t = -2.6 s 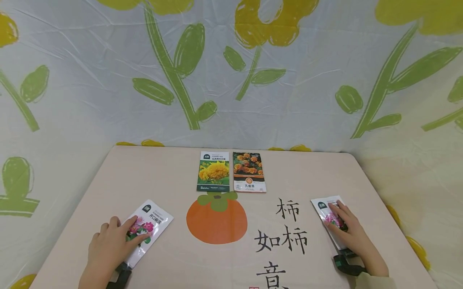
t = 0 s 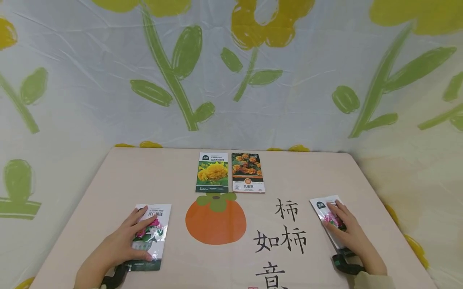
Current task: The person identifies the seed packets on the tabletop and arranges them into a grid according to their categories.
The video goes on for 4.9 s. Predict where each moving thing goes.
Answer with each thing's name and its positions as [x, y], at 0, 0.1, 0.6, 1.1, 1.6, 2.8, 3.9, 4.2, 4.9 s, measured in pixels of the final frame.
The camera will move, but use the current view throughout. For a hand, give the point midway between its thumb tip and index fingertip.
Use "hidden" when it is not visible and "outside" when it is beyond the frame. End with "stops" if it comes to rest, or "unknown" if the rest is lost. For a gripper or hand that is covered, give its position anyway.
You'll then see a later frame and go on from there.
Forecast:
pink lotus seed packet: [146, 236] [146, 236] [148, 235] [149, 235] [153, 234] [161, 233] [171, 231] [174, 231] [178, 229]
left hand: [163, 237] [162, 238] [165, 237] [166, 237] [171, 235] [178, 234] unknown

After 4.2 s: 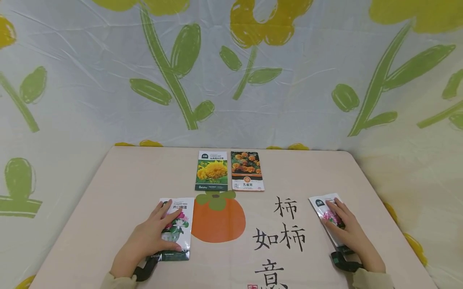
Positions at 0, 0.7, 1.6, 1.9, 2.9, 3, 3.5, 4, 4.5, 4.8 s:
pink lotus seed packet: [174, 229] [177, 227] [185, 228] [188, 227] [197, 227] [198, 227] [201, 226] [204, 225] stops
left hand: [190, 228] [194, 228] [201, 228] [205, 228] [213, 227] [214, 227] [217, 226] [219, 226] stops

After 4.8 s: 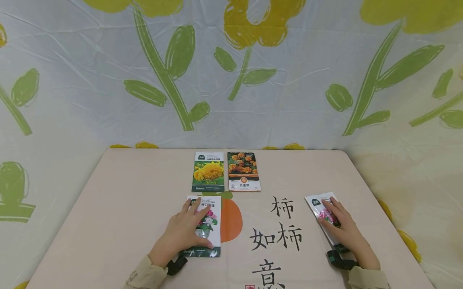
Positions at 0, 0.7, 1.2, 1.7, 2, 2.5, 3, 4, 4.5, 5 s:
pink lotus seed packet: [332, 222] [332, 222] [332, 222] [332, 222] [332, 223] [328, 224] [321, 224] [305, 224] [299, 226] [288, 226]

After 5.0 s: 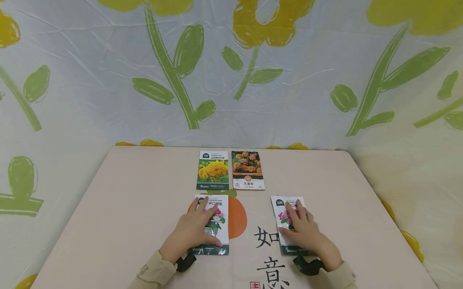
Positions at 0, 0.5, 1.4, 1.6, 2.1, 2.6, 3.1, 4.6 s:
pink lotus seed packet: [292, 225] [290, 225] [290, 225] [288, 225] [281, 225] [276, 225] hidden [256, 223]
right hand: [290, 218] [293, 214] [293, 225] [292, 225] [286, 224] [280, 224] unknown

